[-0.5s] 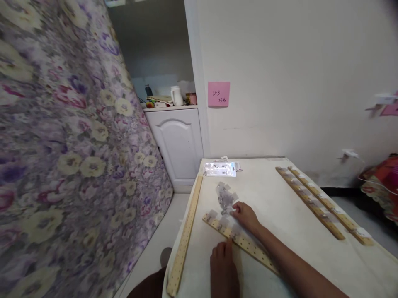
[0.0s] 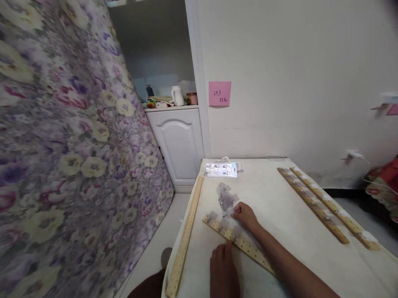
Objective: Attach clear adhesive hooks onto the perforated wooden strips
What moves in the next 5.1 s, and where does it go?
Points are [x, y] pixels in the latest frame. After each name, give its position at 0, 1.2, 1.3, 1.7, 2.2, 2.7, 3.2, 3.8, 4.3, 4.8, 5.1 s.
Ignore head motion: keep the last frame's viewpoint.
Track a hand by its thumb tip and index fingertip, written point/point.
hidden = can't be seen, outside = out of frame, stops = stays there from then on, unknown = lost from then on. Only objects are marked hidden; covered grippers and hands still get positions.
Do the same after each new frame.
perforated wooden strip: [250, 249] [262, 258] [262, 259] stops
clear adhesive hook: [231, 211] [253, 245] stops
left hand: [224, 265]/[230, 241] [243, 281]/[249, 258] [245, 282]/[251, 259] [248, 280]/[254, 258] stops
right hand: [234, 215]/[236, 212] [254, 241]/[254, 245] [254, 242]/[254, 245] [255, 240]/[254, 245] [255, 240]/[254, 244] [256, 240]/[254, 244] [256, 240]/[254, 243] [256, 243]/[252, 242] [256, 246]/[251, 239] stops

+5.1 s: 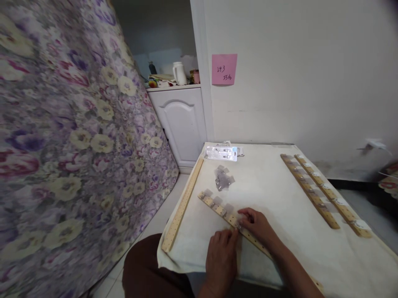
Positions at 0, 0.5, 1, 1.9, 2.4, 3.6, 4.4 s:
perforated wooden strip: [247, 234] [246, 234] [246, 234] [245, 229] [245, 229] [236, 221] [236, 221]
clear adhesive hook: [239, 221] [240, 222] [239, 222] [232, 211] stops
left hand: [230, 246]/[239, 230] [230, 246]/[239, 230] [230, 246]/[239, 230] [228, 246]/[237, 229] [227, 247]/[234, 237] [220, 240]/[227, 238] [220, 239]/[229, 238]
right hand: [241, 221]/[238, 214] [241, 222]/[238, 215] [240, 222]/[238, 213] [250, 220]/[247, 213] [262, 249]/[260, 242] [245, 228]/[245, 223] [224, 181]/[221, 181]

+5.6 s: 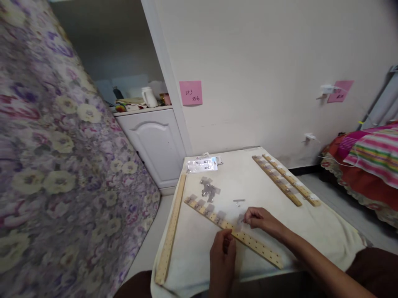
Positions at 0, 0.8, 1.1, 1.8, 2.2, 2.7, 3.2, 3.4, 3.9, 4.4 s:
perforated wooden strip: [229, 228] [229, 228] [229, 228] [229, 228] [229, 228] [235, 235] stops
clear adhesive hook: [241, 219] [251, 234] [251, 235] [247, 238] [241, 234] [233, 227] stops
left hand: [235, 240]/[233, 234] [247, 231]/[249, 235] [255, 234]/[256, 239] [248, 237]/[250, 241] [242, 238]/[247, 243] [232, 247]/[236, 238] [232, 253]/[236, 234] stops
right hand: [249, 223]/[249, 224] [260, 236]/[260, 238] [257, 232]/[258, 232] [254, 239]/[258, 241] [244, 228]/[246, 231] [236, 221]/[235, 225] stops

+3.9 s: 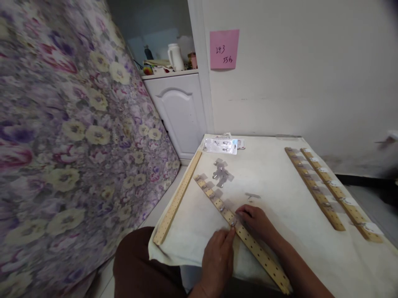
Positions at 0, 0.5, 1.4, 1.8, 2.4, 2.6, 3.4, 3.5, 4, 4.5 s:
clear adhesive hook: [252, 197] [252, 197] [252, 197] [252, 197] [252, 197] [252, 198] [258, 217] [259, 226] [253, 236] [253, 238]
left hand: [228, 246]/[236, 230] [229, 246]/[237, 230] [228, 246]/[237, 231] [228, 246]/[237, 231] [226, 250]/[236, 232] [225, 249]/[236, 232] [226, 250]/[236, 237] [227, 252]/[238, 241] [232, 257]/[242, 243] [233, 257]/[244, 242]
right hand: [241, 213]/[237, 216] [242, 213]/[237, 216] [240, 216]/[239, 218] [238, 220]/[238, 213] [241, 216]/[240, 214] [259, 204]/[257, 201] [265, 212]/[264, 215] [263, 219]/[262, 224] [256, 228]/[256, 234] [258, 231]/[259, 237]

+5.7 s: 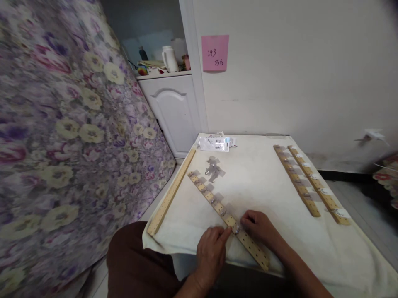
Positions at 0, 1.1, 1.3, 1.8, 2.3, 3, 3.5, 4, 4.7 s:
clear adhesive hook: hidden hidden hidden hidden hidden hidden [217, 173] [242, 187] [257, 242]
right hand: [245, 221]/[245, 226] [244, 220]/[245, 226] [244, 220]/[245, 226] [240, 220]/[244, 225] [239, 226]/[240, 220] [245, 201]/[245, 204] [220, 175]/[221, 172] [246, 184]/[247, 186] [261, 238]/[255, 236]

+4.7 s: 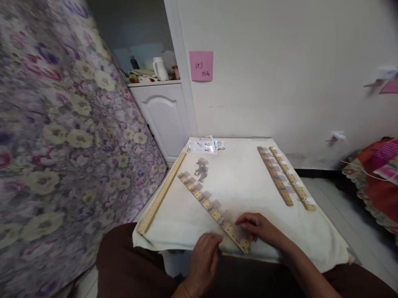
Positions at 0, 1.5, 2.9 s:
left hand: [214, 249]/[223, 241] [222, 252]/[233, 237] [224, 251]/[232, 238]

